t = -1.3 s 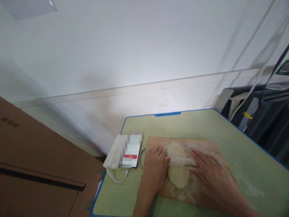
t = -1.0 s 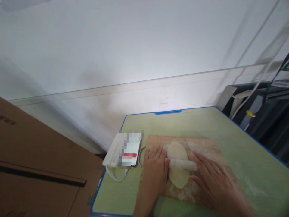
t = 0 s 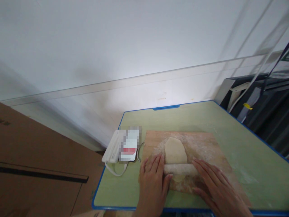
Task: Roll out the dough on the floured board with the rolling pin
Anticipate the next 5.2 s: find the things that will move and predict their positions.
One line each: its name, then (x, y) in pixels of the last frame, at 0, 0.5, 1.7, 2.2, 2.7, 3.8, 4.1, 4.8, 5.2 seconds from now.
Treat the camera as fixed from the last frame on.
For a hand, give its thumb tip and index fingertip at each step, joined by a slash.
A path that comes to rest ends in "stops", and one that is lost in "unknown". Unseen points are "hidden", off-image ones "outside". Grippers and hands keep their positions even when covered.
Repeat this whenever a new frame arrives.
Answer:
floured wooden rolling pin: (181, 169) (181, 174) (180, 173) (180, 159) (173, 155) (168, 155) (165, 156) (159, 157) (169, 158)
left hand: (170, 172)/(166, 157) (171, 180)/(166, 161) (158, 192)/(166, 174) (170, 191)/(178, 165) (168, 185)/(175, 161) (175, 183)/(180, 163) (170, 182)/(178, 164) (163, 183)/(170, 164) (178, 194)/(181, 171)
right hand: (195, 188)/(193, 163) (197, 194)/(195, 169) (192, 162)/(189, 157) (183, 146)/(173, 136) (162, 138)/(158, 131) (149, 138)/(148, 131) (145, 138)/(145, 130) (144, 140)/(142, 134) (155, 139)/(152, 131)

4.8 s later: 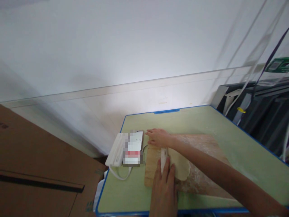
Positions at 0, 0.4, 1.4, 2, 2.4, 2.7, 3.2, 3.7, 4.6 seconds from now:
floured wooden rolling pin: (164, 159) (174, 159) (169, 157) (164, 161) (171, 159) (183, 160) (167, 158) (164, 162) (168, 162)
left hand: (169, 184)/(175, 165) (185, 195)/(187, 172) (177, 188)/(186, 172) (168, 183)/(167, 162) (185, 198)/(182, 167) (193, 202)/(191, 170) (173, 189)/(182, 171) (173, 187)/(179, 172) (171, 190)/(180, 168)
right hand: (148, 142)/(145, 136) (159, 140)/(155, 133) (152, 139)/(150, 133) (148, 143)/(146, 137) (162, 137)/(160, 133) (163, 135)/(164, 132) (151, 137)/(152, 136) (147, 141)/(147, 136) (158, 138)/(156, 134)

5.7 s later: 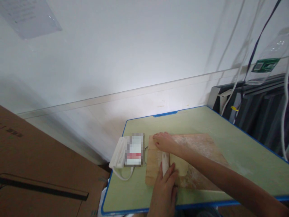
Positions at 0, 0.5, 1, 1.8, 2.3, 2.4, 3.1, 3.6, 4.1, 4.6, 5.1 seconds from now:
floured wooden rolling pin: (166, 162) (166, 162) (164, 161) (162, 160) (162, 161) (162, 161) (184, 170) (184, 167) (184, 164) (184, 162) (184, 159)
left hand: (172, 188)/(180, 172) (170, 186)/(178, 171) (168, 179)/(175, 168) (168, 179)/(173, 166) (170, 180)/(176, 166) (169, 179)/(177, 167) (171, 186)/(172, 168) (159, 169)/(165, 159) (169, 165)/(167, 150) (175, 154)/(170, 142) (177, 145)/(173, 138)
right hand: (155, 143)/(155, 141) (160, 141)/(157, 139) (153, 140)/(152, 139) (148, 143)/(148, 138) (149, 140)/(149, 136) (150, 141)/(149, 136) (192, 145)/(197, 155) (201, 155)/(204, 166) (199, 159)/(201, 167) (197, 171)/(194, 163) (198, 176)/(189, 156)

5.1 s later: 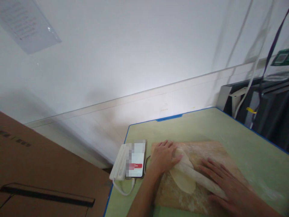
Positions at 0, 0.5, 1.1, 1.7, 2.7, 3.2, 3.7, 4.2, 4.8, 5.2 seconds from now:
floured wooden rolling pin: (191, 173) (192, 170) (196, 171) (196, 167) (202, 169) (184, 169) (189, 166) (191, 164) (195, 167) (197, 167)
left hand: (182, 155)/(178, 147) (183, 149)/(180, 142) (189, 141)/(184, 135) (191, 133)/(191, 132) (195, 141)/(194, 136) (173, 146)/(177, 142) (180, 142)/(179, 136) (188, 139)/(184, 134) (192, 133)/(189, 130) (196, 132)/(193, 130)
right hand: (209, 195)/(196, 169) (214, 201)/(198, 168) (216, 203)/(196, 168) (215, 194)/(196, 167) (210, 178)/(201, 160) (193, 205)/(178, 192) (210, 198)/(182, 179) (205, 193)/(186, 175) (205, 189)/(189, 173) (209, 190)/(194, 173)

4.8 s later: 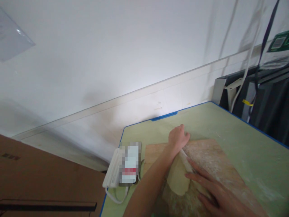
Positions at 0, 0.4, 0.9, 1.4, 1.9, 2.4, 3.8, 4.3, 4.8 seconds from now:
floured wooden rolling pin: (190, 169) (192, 169) (195, 170) (197, 172) (187, 177) (186, 184) (181, 172) (184, 174) (185, 176)
left hand: (187, 133)/(184, 130) (190, 132)/(188, 129) (196, 133)/(193, 129) (196, 139)/(194, 134) (180, 155)/(176, 146) (178, 194)/(170, 173) (180, 202)/(172, 172) (180, 200)/(174, 171) (178, 196)/(174, 171)
right hand: (199, 195)/(183, 178) (203, 195)/(188, 177) (200, 189)/(190, 173) (203, 187)/(193, 167) (202, 194)/(190, 173) (194, 182)/(183, 163) (169, 148)/(168, 144) (176, 151)/(172, 145) (179, 153)/(174, 146)

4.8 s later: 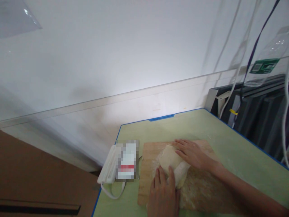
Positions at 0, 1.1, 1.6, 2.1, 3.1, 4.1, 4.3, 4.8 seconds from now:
left hand: (173, 190)/(170, 167) (174, 187)/(168, 167) (172, 185)/(168, 168) (172, 183)/(168, 168) (172, 182)/(167, 167) (172, 181)/(167, 166) stops

